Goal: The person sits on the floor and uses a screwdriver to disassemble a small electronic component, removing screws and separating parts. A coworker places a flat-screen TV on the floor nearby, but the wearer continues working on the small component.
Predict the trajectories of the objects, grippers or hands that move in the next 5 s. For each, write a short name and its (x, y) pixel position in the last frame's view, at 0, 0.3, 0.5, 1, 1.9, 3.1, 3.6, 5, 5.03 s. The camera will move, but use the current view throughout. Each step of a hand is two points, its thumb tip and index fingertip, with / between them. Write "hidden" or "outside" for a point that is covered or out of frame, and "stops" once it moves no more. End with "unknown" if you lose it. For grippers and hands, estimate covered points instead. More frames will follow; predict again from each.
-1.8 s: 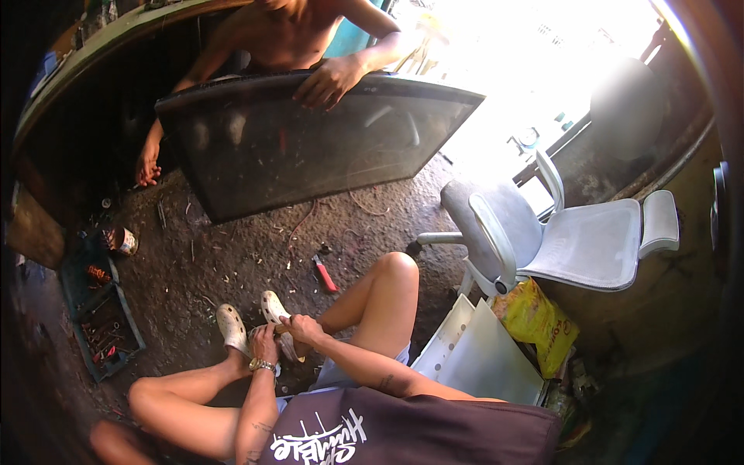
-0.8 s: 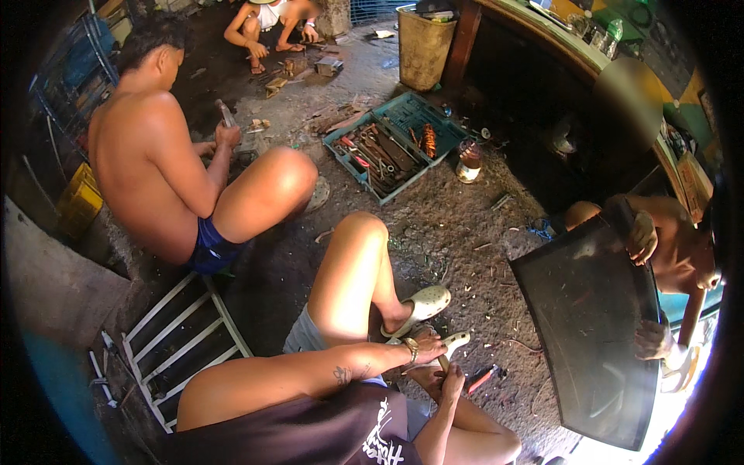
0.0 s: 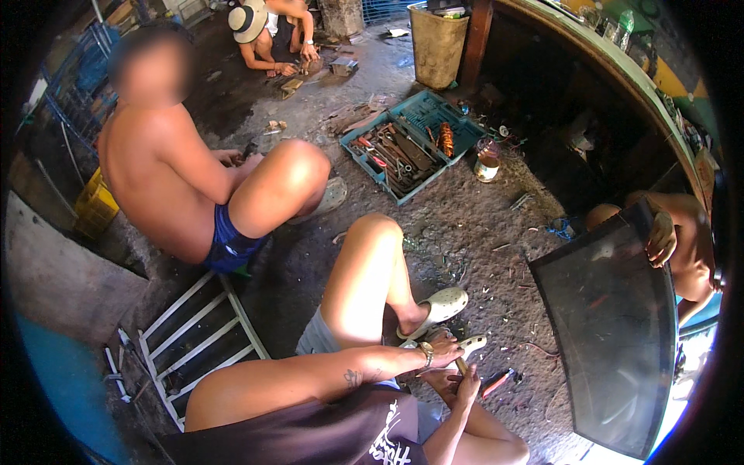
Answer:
yellow-handled screwdriver: (462, 366) (461, 365) (462, 365) (456, 363) (450, 354) (452, 360) (450, 356) (464, 365) (463, 366)
small metal motor with wires: hidden hidden hidden hidden (436, 349) (439, 334) (433, 337) stops
left hand: (455, 358)/(456, 355) (455, 357)/(456, 355) (453, 359)/(456, 354) (447, 354)/(457, 350) (442, 350)/(449, 346) (444, 353)/(453, 348) (441, 318)/(449, 318) (441, 339)/(443, 335) (441, 339)/(443, 334)
right hand: (462, 367)/(468, 363) (466, 365)/(466, 364) (468, 366)/(465, 366) (463, 364)/(463, 361) (448, 352)/(459, 355) (457, 362)/(462, 359) (455, 361)/(460, 357) (456, 372)/(465, 362) (456, 372)/(466, 361)

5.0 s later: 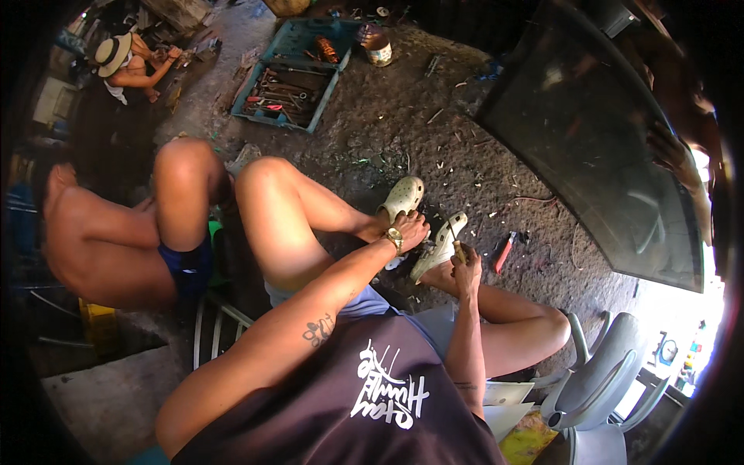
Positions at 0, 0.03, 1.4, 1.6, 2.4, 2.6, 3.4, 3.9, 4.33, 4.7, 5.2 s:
yellow-handled screwdriver: (458, 248) (457, 248) (465, 246) (456, 240) (427, 243) (422, 244) (424, 230) (412, 227) (424, 232) (438, 239) (427, 230)
left hand: (421, 233)/(421, 227) (421, 232)/(421, 227) (437, 232)/(431, 230) (433, 184)/(431, 196) (407, 197)/(403, 197) (410, 199)/(407, 199) (393, 174)/(394, 175) (399, 168)/(400, 172) (389, 166)/(391, 168) (403, 170)/(403, 172) (393, 189)/(392, 188)
right hand: (454, 258)/(458, 243) (454, 257)/(458, 242) (461, 255)/(470, 243) (451, 251)/(460, 240) (419, 240)/(421, 252) (417, 237)/(419, 254) (409, 233)/(425, 229) (399, 239)/(412, 226) (412, 244)/(428, 229) (425, 247)/(436, 236) (413, 233)/(432, 230)

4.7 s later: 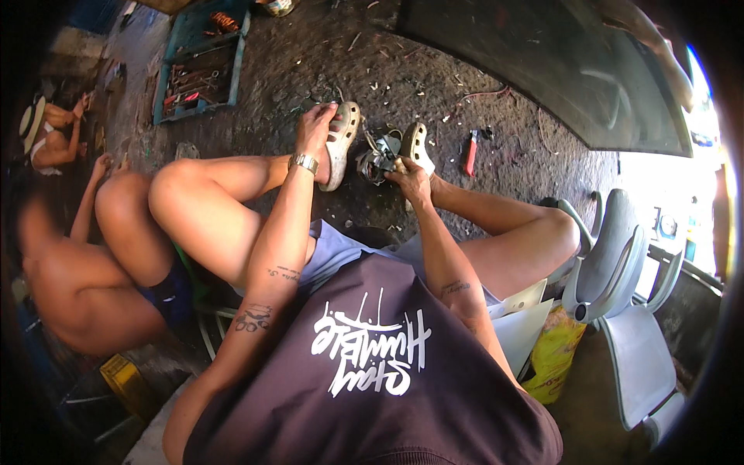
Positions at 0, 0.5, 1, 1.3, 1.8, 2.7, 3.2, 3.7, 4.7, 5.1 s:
yellow-handled screwdriver: (398, 164) (382, 158) (386, 164) (391, 168) (392, 154) (377, 178) (376, 174) (373, 159) (375, 169) (376, 166)
small metal motor with wires: (377, 162) (364, 161) (366, 159) (369, 162) (378, 164) (377, 169) (379, 170) (382, 173) (381, 177) (380, 169)
left hand: (334, 106)/(336, 108) (332, 129)/(332, 129) (347, 158)/(357, 162) (347, 158)/(356, 166) (351, 148)/(372, 147) (360, 154)/(369, 154) (362, 155)/(371, 154) stops
right hand: (386, 176)/(395, 161) (368, 165)/(388, 156) (372, 169)/(387, 162) (375, 174)/(393, 162) (389, 157)/(396, 149) (373, 182)/(381, 173) (370, 177)/(378, 172) (366, 161)/(377, 158) (373, 172)/(374, 174) (374, 174)/(375, 162)

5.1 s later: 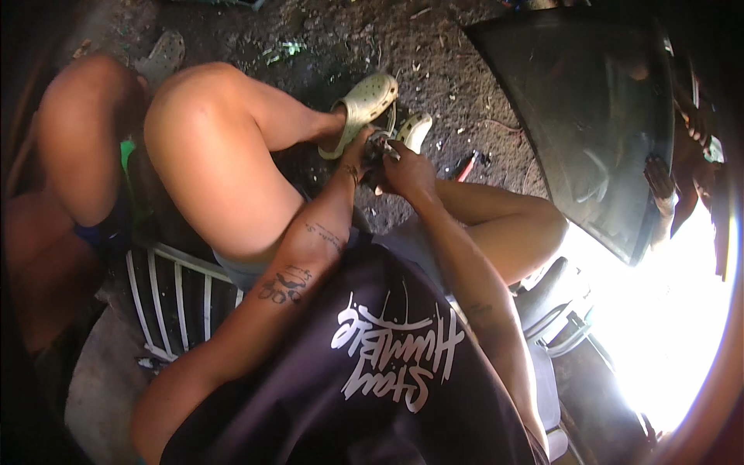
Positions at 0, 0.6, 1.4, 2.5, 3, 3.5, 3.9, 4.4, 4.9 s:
yellow-handled screwdriver: (391, 152) (398, 148) (399, 156) (407, 159) (403, 158) (406, 160) (410, 160) (405, 170) (401, 178)
small dark round motor part: hidden hidden hidden hidden hidden hidden hidden (379, 135) (484, 176)
left hand: (368, 127)/(380, 133) (380, 140)/(387, 145) (388, 140)/(392, 142) (380, 136)/(394, 139) (384, 136)/(396, 139) (382, 136)/(395, 138) (386, 137)/(392, 138) (396, 168)/(397, 166) (387, 147)/(391, 148)
right hand: (387, 161)/(389, 147) (393, 172)/(397, 148) (406, 165)/(409, 150) (410, 173)/(424, 154) (409, 177)/(421, 159) (418, 179)/(424, 156) (422, 175)/(425, 157) (372, 138)/(375, 132) (473, 175)/(481, 166)

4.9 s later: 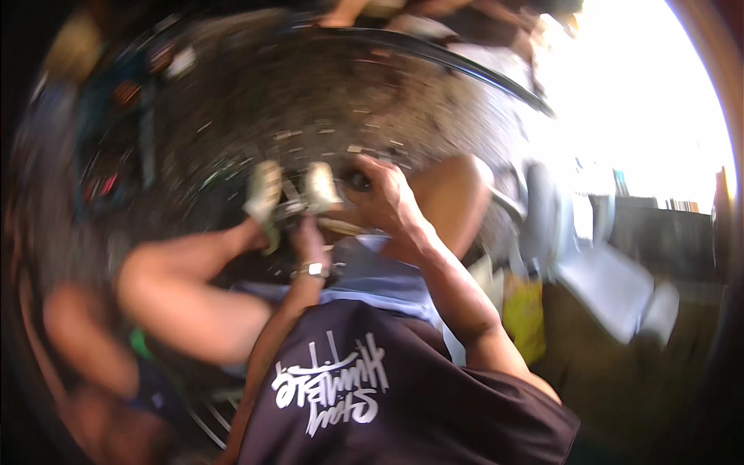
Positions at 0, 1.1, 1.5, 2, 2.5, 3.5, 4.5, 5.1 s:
yellow-handled screwdriver: (337, 226) (296, 203) (300, 203) (366, 228) (325, 228) (323, 231) (313, 227) (328, 215)
small metal motor with wires: (295, 215) (300, 221) (293, 214) (303, 214) (302, 221) (304, 229) (305, 229) (313, 226)
left hand: (307, 213)/(313, 210) (268, 180)/(271, 181) (299, 196)/(306, 201) (313, 228)/(288, 203) (319, 238)/(282, 208) (313, 238)/(290, 216) (316, 239)/(292, 217) (308, 221)/(313, 211)
right hand: (350, 189)/(351, 175) (378, 224)/(382, 197) (303, 207)/(303, 204) (365, 225)/(360, 208) (324, 236)/(321, 229) (322, 230)/(321, 230) (324, 230)/(316, 220) (327, 214)/(338, 204)

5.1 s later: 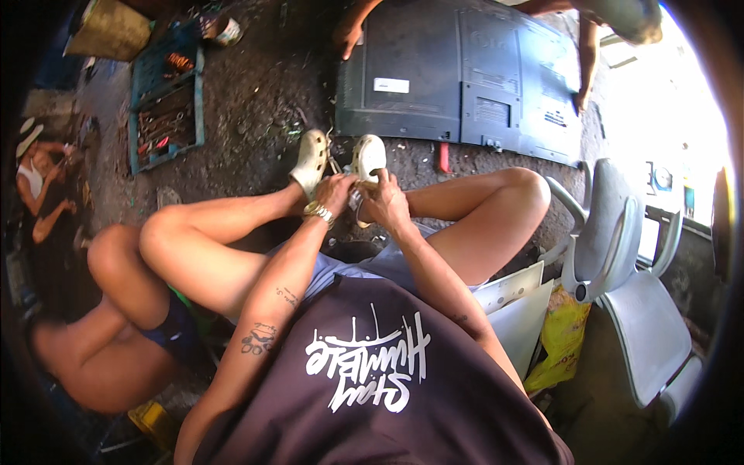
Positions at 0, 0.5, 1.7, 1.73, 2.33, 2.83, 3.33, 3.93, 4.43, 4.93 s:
yellow-handled screwdriver: (366, 184) (361, 188) (372, 190) (372, 192) (374, 188) (362, 193) (351, 176) (365, 187) (372, 189) (372, 186)
left hand: (349, 187)/(356, 178) (349, 184)/(349, 184) (346, 189)/(351, 187) (346, 189)/(352, 187) (353, 191)/(355, 187) (346, 190)/(350, 184) (345, 185)/(341, 182) (351, 189)/(353, 185) (357, 188)/(358, 186) (364, 184)/(363, 183)
right hand: (364, 182)/(379, 173) (362, 196)/(371, 186) (384, 174)/(394, 175) (395, 163)/(406, 165) (443, 174)/(456, 170) (438, 162)/(442, 161) (436, 183)/(443, 186) (367, 187)/(377, 186) (376, 194)/(378, 180) (375, 188)/(378, 182)

